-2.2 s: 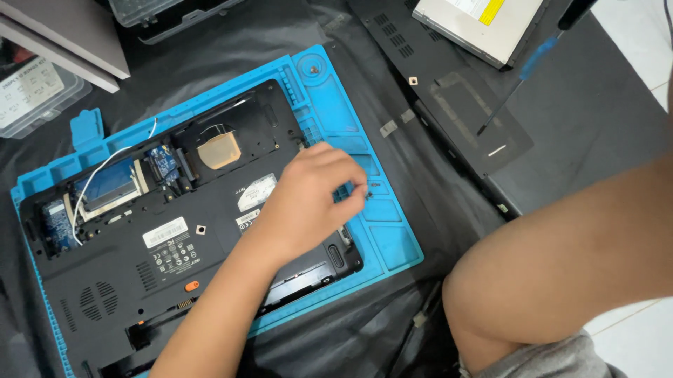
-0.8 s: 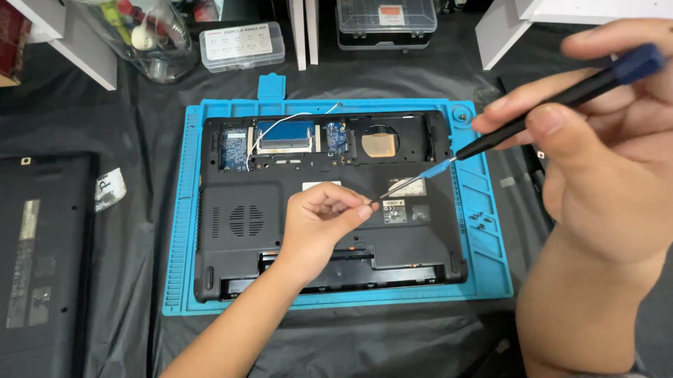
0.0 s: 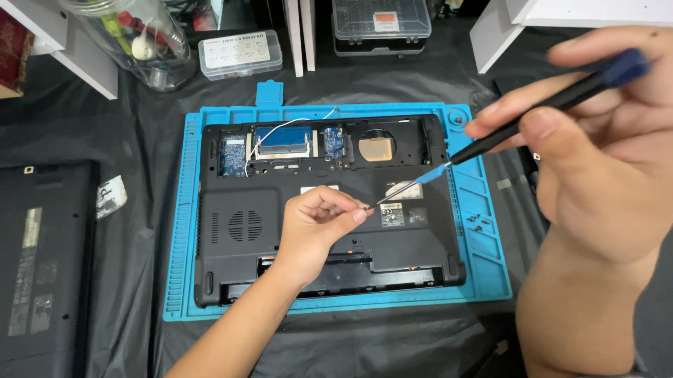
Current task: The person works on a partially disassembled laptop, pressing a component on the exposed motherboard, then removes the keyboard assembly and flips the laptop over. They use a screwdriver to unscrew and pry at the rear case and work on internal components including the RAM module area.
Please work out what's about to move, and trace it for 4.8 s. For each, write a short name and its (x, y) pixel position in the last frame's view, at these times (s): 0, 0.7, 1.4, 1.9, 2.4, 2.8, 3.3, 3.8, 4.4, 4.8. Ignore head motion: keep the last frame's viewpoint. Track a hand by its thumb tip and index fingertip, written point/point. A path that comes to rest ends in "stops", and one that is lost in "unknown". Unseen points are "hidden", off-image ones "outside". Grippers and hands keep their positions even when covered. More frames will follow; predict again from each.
black and blue precision screwdriver: (489, 142) (477, 144) (457, 153) (461, 76) (245, 62) (227, 67) (227, 75) (212, 68) (217, 70) (227, 71)
tiny black screw: (371, 207) (369, 210) (377, 219) (385, 155) (231, 131) (218, 137) (222, 135) (208, 133) (214, 132) (219, 133)
left hand: (360, 214)/(354, 211) (362, 217)/(356, 214) (382, 232)/(373, 218) (308, 176)/(289, 125) (252, 171)/(252, 142) (250, 172)/(254, 143) (249, 169)/(252, 141) (249, 168)/(253, 140) (248, 167)/(252, 139) (227, 153)/(228, 121)
right hand: (539, 105)/(576, 51) (522, 108)/(555, 58) (493, 132)/(555, 30) (478, 42)/outside (252, 41)/outside (231, 46)/outside (218, 64)/(212, 7) (228, 38)/outside (232, 47)/(193, 8) (218, 39)/outside

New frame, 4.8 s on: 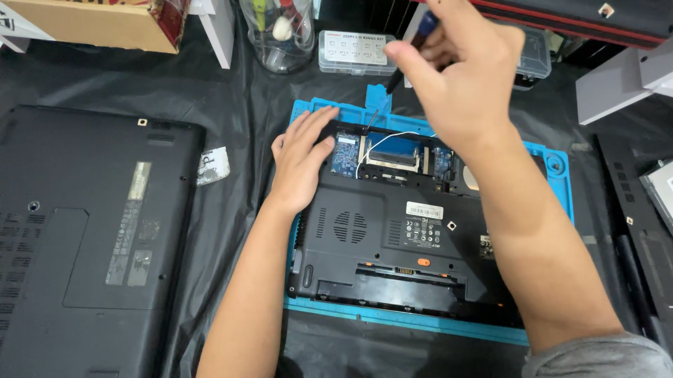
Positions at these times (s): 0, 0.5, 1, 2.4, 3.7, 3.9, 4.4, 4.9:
black and blue precision screwdriver: (400, 73) (393, 68) (395, 65) (419, 32) (409, 147) (405, 145) (398, 147) (389, 155)
thin white antenna wire: (386, 138) (386, 138) (386, 138) (386, 138) (361, 152) (359, 156) stops
left hand: (329, 145)/(335, 113) (327, 137)/(335, 116) (326, 136)/(335, 117) (335, 144)/(335, 117) (353, 168)/(344, 120) (353, 170)/(344, 119) (348, 172)/(345, 120) (346, 164)/(344, 120)
right hand: (401, 40)/outside (399, 41)/outside (407, 45)/outside (424, 59)/(422, 49) (369, 160)/(376, 156) (366, 161)/(370, 154) (365, 162)/(366, 157) (370, 161)/(364, 157)

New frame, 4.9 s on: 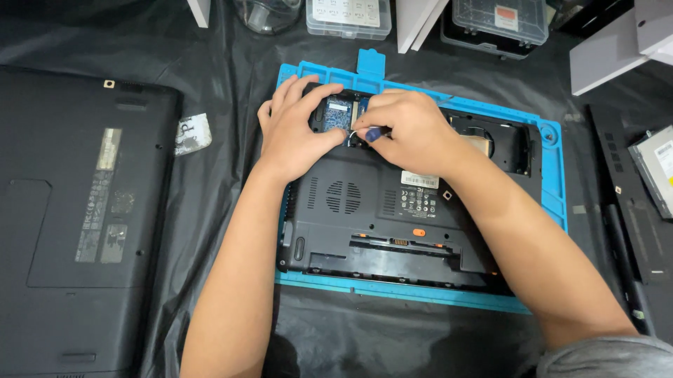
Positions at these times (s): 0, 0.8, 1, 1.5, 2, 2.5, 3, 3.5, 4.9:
black and blue precision screwdriver: (387, 130) (392, 142) (404, 137) (409, 131) (418, 128) (426, 130) (427, 134) (428, 138) (410, 132)
thin white antenna wire: (352, 133) (359, 133) (370, 135) (364, 131) (375, 133) (390, 137) (392, 136) (389, 138) (394, 142)
left hand: (341, 140)/(339, 92) (348, 139)/(335, 93) (347, 134)/(335, 91) (355, 135)/(332, 88) (355, 133)/(359, 117) (358, 145)/(377, 140) (362, 154)/(385, 138) (370, 163)/(385, 143) (372, 176)/(389, 142)
right hand: (366, 137)/(360, 132) (384, 142)/(371, 136) (392, 141)/(382, 138) (390, 146)/(373, 136) (399, 141)/(383, 132) (411, 145)/(401, 139) (414, 149)/(402, 145) (411, 151)/(400, 148) (399, 144)/(403, 140)

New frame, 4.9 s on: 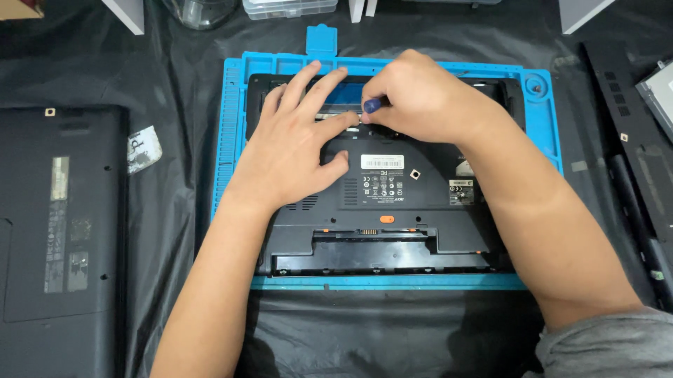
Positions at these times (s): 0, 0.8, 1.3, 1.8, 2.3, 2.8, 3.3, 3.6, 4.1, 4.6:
black and blue precision screwdriver: (379, 103) (389, 110) (414, 99) (415, 94) (447, 86) (438, 91) (440, 90) (437, 94) (444, 99) (438, 96)
thin white antenna wire: (361, 117) (366, 122) (357, 119) (354, 124) (381, 115) (387, 122) (387, 122) (391, 122) (390, 117) (386, 117)
left hand: (340, 159)/(354, 119) (344, 157)/(350, 126) (349, 159)/(350, 120) (351, 159)/(349, 118) (349, 155)/(363, 115) (363, 162)/(379, 120) (376, 161)/(382, 124) (377, 162)/(379, 127) (384, 169)/(384, 118) (389, 171)/(384, 119)
right hand: (368, 118)/(373, 113) (375, 134)/(376, 121) (385, 118)/(374, 107) (381, 113)/(376, 107) (406, 113)/(404, 103) (405, 115)/(400, 113) (402, 116)/(399, 115) (401, 117)/(400, 115) (397, 120)/(402, 111) (398, 117)/(388, 99)

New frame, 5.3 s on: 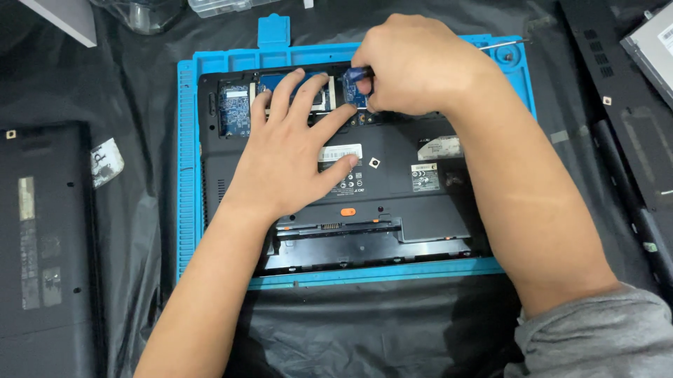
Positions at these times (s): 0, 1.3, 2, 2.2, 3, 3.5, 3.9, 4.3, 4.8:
black and blue precision screwdriver: (426, 61) (420, 86) (407, 83) (410, 79) (418, 80) (393, 91) (398, 81) (391, 87) (449, 40)
thin white antenna wire: (362, 108) (334, 127) (344, 118) (344, 120) (344, 124) (356, 123) (363, 124) (363, 121) (366, 130)
left hand: (353, 162)/(348, 109) (355, 166)/(345, 110) (352, 172)/(352, 126) (352, 173)/(350, 122) (353, 178)/(350, 117) (352, 178)/(350, 123) (354, 179)/(367, 125) (355, 183)/(359, 119) (360, 185)/(362, 118)
right hand: (378, 99)/(376, 84) (371, 113)/(372, 96) (400, 108)/(397, 101) (396, 102)/(407, 99) (358, 104)/(363, 93) (384, 119)/(388, 109) (386, 102)/(386, 97) (378, 112)/(379, 106) (420, 78)/(420, 55)

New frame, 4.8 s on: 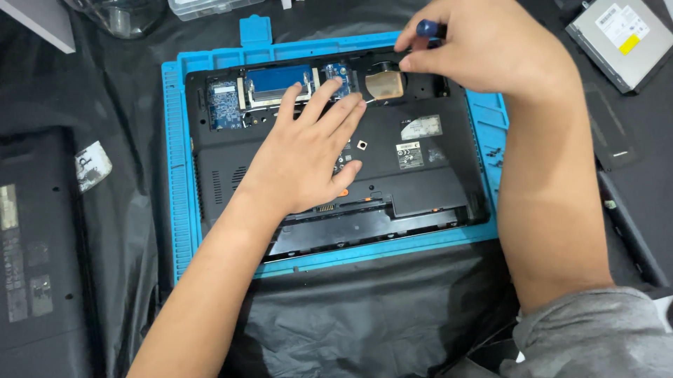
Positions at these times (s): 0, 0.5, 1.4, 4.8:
black and blue precision screwdriver: (432, 29) (469, 18) (451, 46) hidden
left hand: (358, 165)/(358, 102) (357, 170)/(359, 107) (287, 197)/(276, 151) (477, 146)/(470, 142)
right hand: (409, 64)/(407, 44) (434, 55)/(440, 8) (394, 59)/(395, 37) unknown

